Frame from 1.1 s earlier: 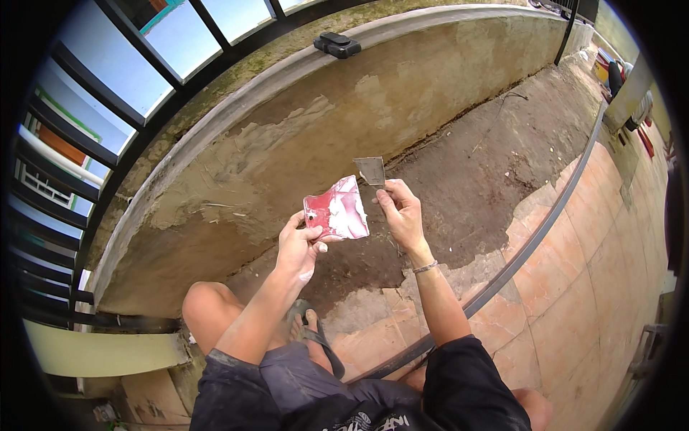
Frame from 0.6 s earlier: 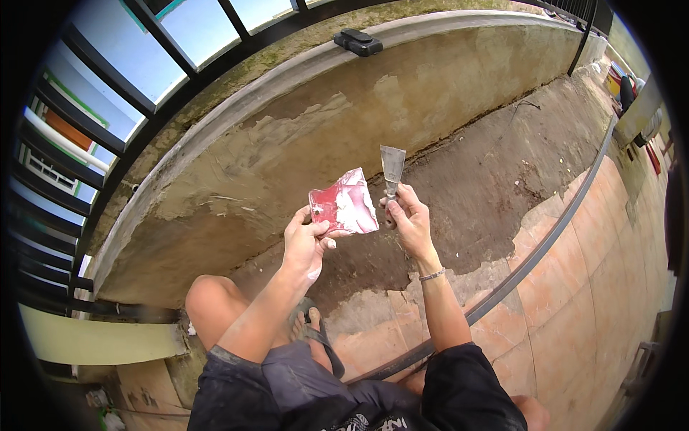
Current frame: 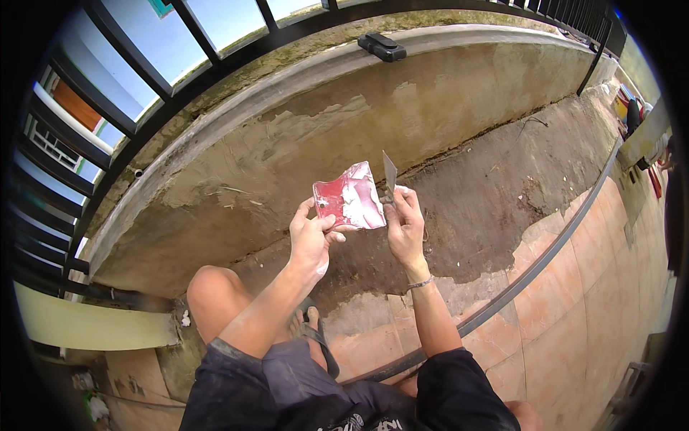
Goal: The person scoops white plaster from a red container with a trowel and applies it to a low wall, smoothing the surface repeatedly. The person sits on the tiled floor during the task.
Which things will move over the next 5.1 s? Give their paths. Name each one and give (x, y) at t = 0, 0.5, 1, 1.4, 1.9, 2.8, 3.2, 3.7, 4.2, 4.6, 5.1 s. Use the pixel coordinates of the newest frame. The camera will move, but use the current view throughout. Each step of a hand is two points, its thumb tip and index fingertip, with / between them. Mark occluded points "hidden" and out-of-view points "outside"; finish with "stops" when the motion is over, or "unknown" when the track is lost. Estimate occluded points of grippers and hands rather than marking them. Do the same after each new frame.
red plastic plaster container: (350, 199) (345, 200) (344, 223) (320, 211) (342, 233) (245, 229) (249, 227) (249, 223) (252, 218) (256, 217) (250, 218)
small metal trowel: (390, 184) (376, 187) (397, 212) (380, 216) (367, 217) (342, 205) (348, 206) (311, 200) (322, 211) (320, 214) (326, 212)
left hand: (328, 215)/(319, 198) (323, 215)/(312, 196) (326, 238)/(318, 221) (305, 228)/(293, 212) (328, 244)/(320, 226) (224, 248)/(224, 231) (227, 245)/(226, 228) (229, 241)/(226, 223) stops
right hand: (387, 212)/(386, 189) (377, 222)/(373, 198) (389, 234)/(404, 204) (391, 240)/(384, 219) (392, 229)/(392, 228) (330, 214)/(336, 202) (335, 214)/(339, 201) (298, 209)/(301, 200) (311, 217)/(311, 206) (311, 225)/(310, 216) (315, 211)/(315, 207)

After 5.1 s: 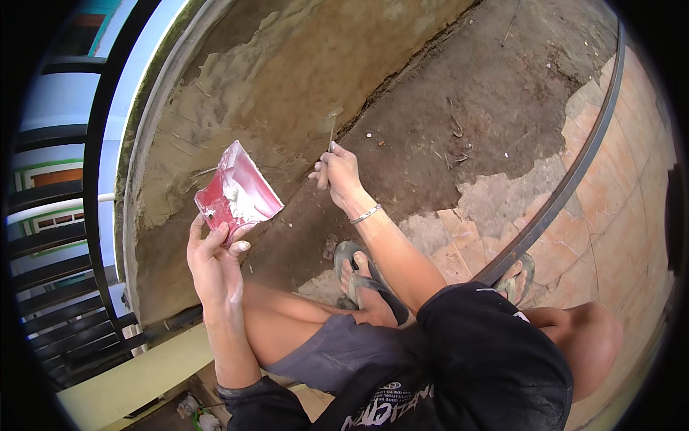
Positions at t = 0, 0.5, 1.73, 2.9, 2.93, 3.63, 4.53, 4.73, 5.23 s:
small metal trowel: (331, 142) (324, 133) (320, 136) (341, 148) (347, 147) (345, 129) (329, 119) (351, 127) (337, 127)
right hand: (318, 147)/(316, 143) (317, 147)/(316, 139) (312, 151)/(305, 155) (339, 135)/(332, 139) (347, 136)/(339, 140) (338, 132)/(336, 136) (307, 137)/(307, 136) (332, 144)/(331, 139) (326, 151)/(334, 134)

